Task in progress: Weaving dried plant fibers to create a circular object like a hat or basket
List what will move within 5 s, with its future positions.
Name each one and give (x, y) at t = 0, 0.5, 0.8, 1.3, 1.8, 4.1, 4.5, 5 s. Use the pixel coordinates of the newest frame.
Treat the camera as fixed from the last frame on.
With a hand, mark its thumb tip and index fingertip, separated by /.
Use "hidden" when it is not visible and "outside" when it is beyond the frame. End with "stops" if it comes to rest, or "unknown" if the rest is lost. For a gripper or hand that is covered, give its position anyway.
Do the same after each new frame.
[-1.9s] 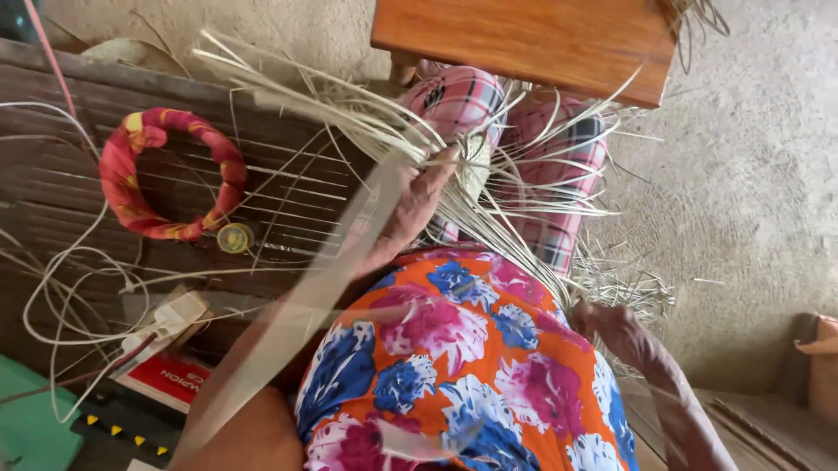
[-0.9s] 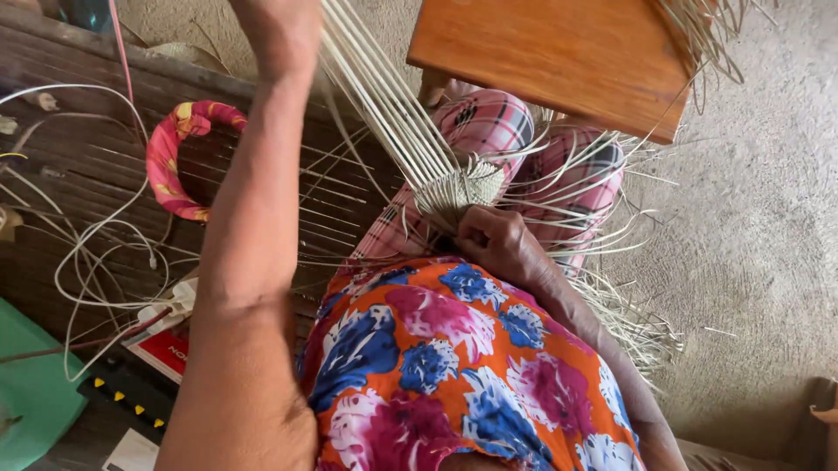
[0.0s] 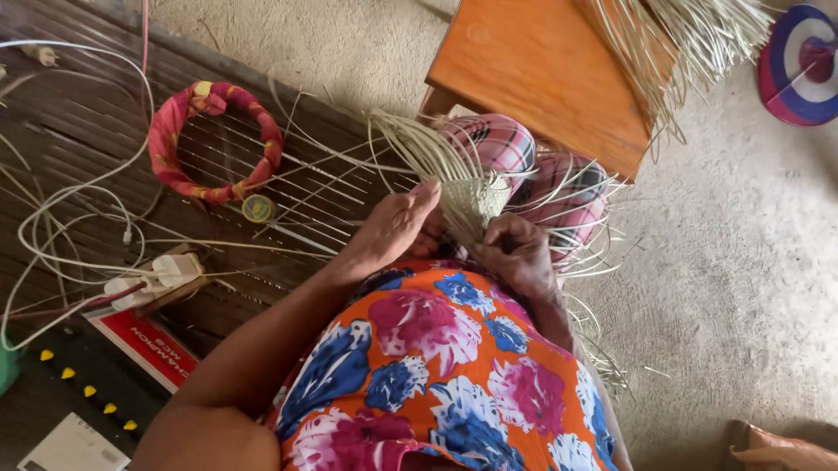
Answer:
small woven straw piece with long loose fibers: (474, 201) (486, 213) (483, 214) (489, 217) (496, 212) (511, 187) (493, 199) (496, 204)
single dried fiber strand: hidden hidden hidden hidden (634, 113) (532, 160) (493, 184) (507, 193)
left hand: (445, 189)/(443, 222) (463, 204)/(433, 206) (485, 201)/(476, 212) (479, 207)/(457, 214) (495, 197)/(462, 206) (481, 154)/(476, 124) (475, 196)/(469, 199) (472, 199)/(474, 207)
right hand: (477, 248)/(488, 243) (486, 264)/(488, 256) (489, 264)/(489, 257) (644, 139)/(653, 139) (624, 154)/(633, 152) (538, 200)/(539, 205) (505, 183)/(510, 184) (523, 190)/(527, 193)

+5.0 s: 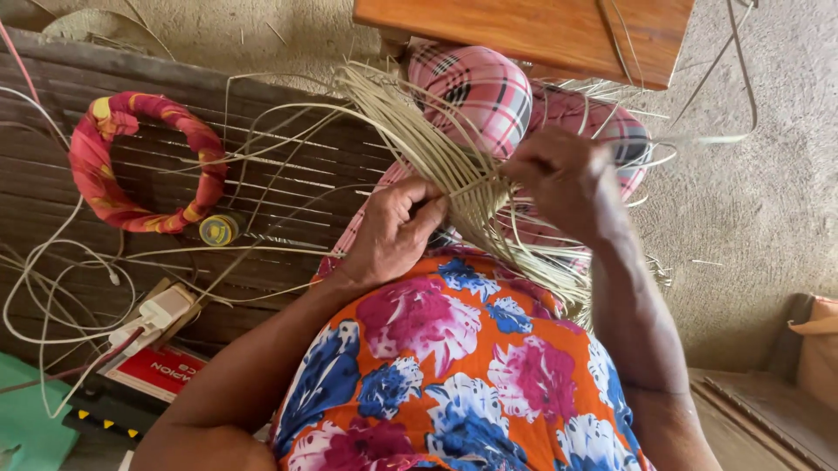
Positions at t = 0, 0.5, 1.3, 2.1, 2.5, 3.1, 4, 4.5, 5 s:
small woven straw piece with long loose fibers: (477, 201) (475, 201) (460, 206) (461, 210) (462, 212) (477, 206) (466, 210) (459, 214) (465, 230)
single dried fiber strand: (491, 177) (532, 165) hidden hidden hidden hidden hidden hidden hidden
left hand: (446, 199)/(451, 208) (438, 201)/(435, 216) (447, 203)/(449, 217) (447, 207)/(458, 212) (446, 205)/(454, 206) (446, 208)/(449, 211) (456, 212)/(466, 222) (448, 207)/(456, 210) (454, 218)/(460, 208)

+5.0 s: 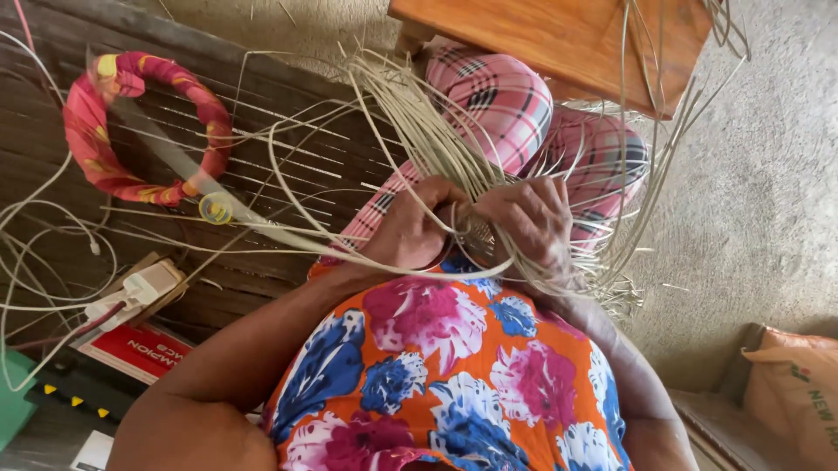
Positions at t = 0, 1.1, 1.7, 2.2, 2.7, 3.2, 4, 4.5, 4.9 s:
small woven straw piece with long loose fibers: (477, 228) (480, 214) (482, 207) (503, 209) (492, 212) (492, 214) (499, 219) (494, 221) (476, 218)
left hand: (464, 214)/(472, 205) (479, 210)/(481, 211) (464, 206)/(468, 207) (479, 208)/(476, 211) (478, 212)/(473, 212) (478, 201)/(476, 205) (514, 204)/(517, 190) (492, 198)/(487, 207) (483, 210)/(489, 199)
right hand: (476, 217)/(479, 207) (491, 202)/(483, 195) (502, 227)/(494, 222) (541, 186)/(521, 176) (516, 182)/(533, 191) (500, 213)/(488, 206) (474, 203)/(481, 197) (498, 224)/(493, 215) (483, 173)/(479, 175)

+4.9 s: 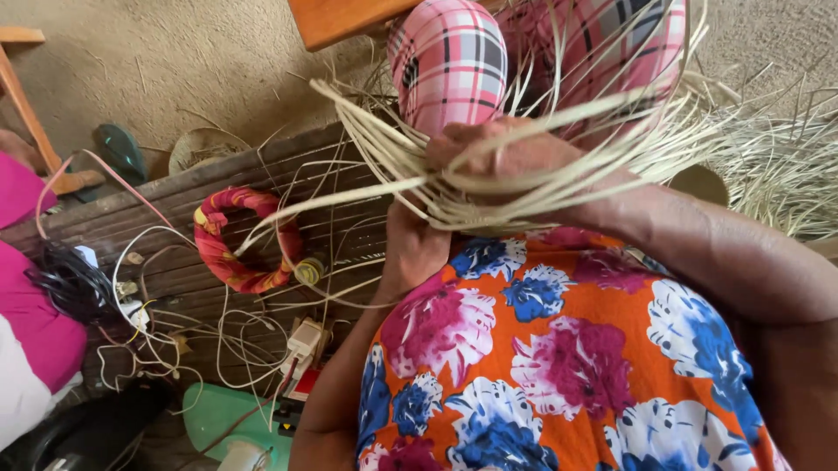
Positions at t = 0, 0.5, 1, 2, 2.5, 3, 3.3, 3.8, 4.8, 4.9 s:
small woven straw piece with long loose fibers: (465, 203) (479, 205) (474, 206) (482, 208) (482, 200) (478, 212) (480, 213) (478, 210) stops
left hand: (463, 194)/(466, 178) (451, 207)/(456, 193) (459, 200)/(465, 181) (460, 200)/(472, 194) (474, 193)/(478, 192) (461, 207)/(470, 206) (455, 215)/(473, 192) (454, 208)/(469, 191) (445, 210)/(465, 192) (445, 209)/(467, 186)
right hand: (451, 153)/(448, 158) (480, 156)/(460, 171) (476, 174)/(465, 176) (479, 166)/(464, 162) (443, 157)/(453, 151) (507, 202)/(511, 202) (475, 180)/(475, 183) (476, 147)/(462, 151) (454, 155)/(440, 159) (436, 155)/(419, 154)

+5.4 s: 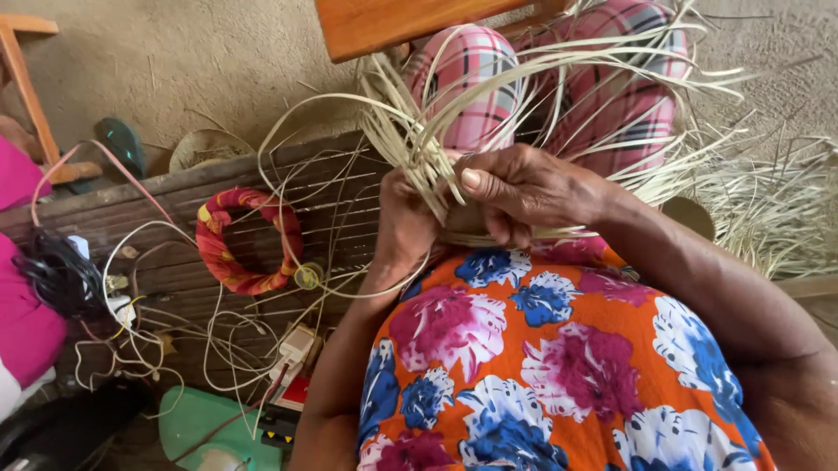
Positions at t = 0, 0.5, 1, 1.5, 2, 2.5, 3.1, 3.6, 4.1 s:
small woven straw piece with long loose fibers: (458, 207) (455, 182) (469, 164) (467, 166) (464, 175) (471, 160) (462, 143) (451, 135) (445, 147)
left hand: (465, 173)/(468, 173) (407, 155)/(429, 135) (279, 97)/(255, 82) (213, 120)/(283, 102) (455, 158)/(421, 214) (444, 184)/(439, 194) (449, 143)/(447, 153) (411, 166)/(420, 177) (416, 183)/(417, 180)
right hand: (459, 175)/(485, 224) (406, 267)/(424, 262) (580, 193)/(555, 217) (715, 280)/(717, 281) (476, 224)/(475, 210) (476, 208)/(479, 198) (464, 203)/(461, 194) (466, 176)/(465, 164) (459, 186)/(460, 167)

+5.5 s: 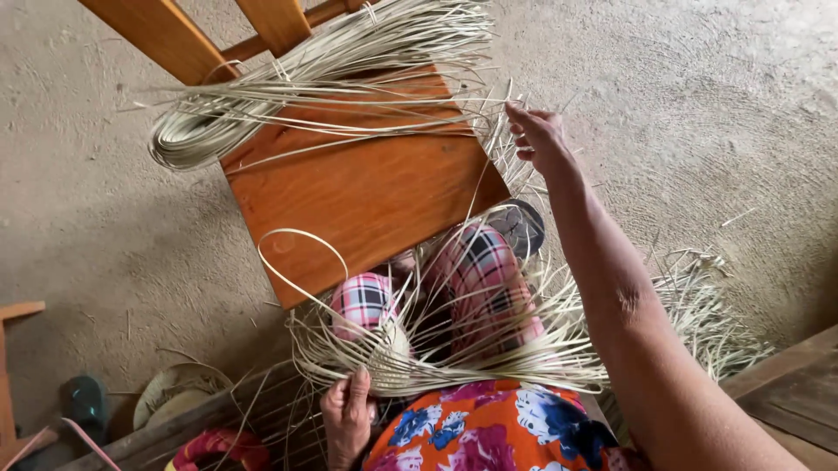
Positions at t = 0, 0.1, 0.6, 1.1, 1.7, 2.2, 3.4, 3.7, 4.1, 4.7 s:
small woven straw piece with long loose fibers: (386, 351) (386, 351) (387, 352) (387, 355) (388, 358) (334, 420) (334, 420) (374, 383) (373, 389) (376, 380)
single dried fiber strand: hidden hidden hidden (480, 153) (514, 121) (371, 308) (333, 383) (366, 347) (368, 351) (370, 316)
left hand: (362, 372)/(364, 399) (363, 373)/(366, 397) (359, 373)/(362, 401) (359, 375)/(365, 401) (366, 374)/(366, 402) (413, 420)/(397, 382) (338, 415)/(323, 386) (360, 397)/(362, 399) (357, 410)/(367, 402) (360, 404)/(369, 397)
right hand: (506, 106)/(509, 123) (497, 115)/(507, 123) (535, 175)/(536, 183) (565, 157)/(562, 144) (571, 92)/(577, 88) (418, 403)/(425, 407) (340, 377)/(351, 366) (360, 345)/(370, 339) (363, 345)/(376, 339) (429, 301)/(436, 295)

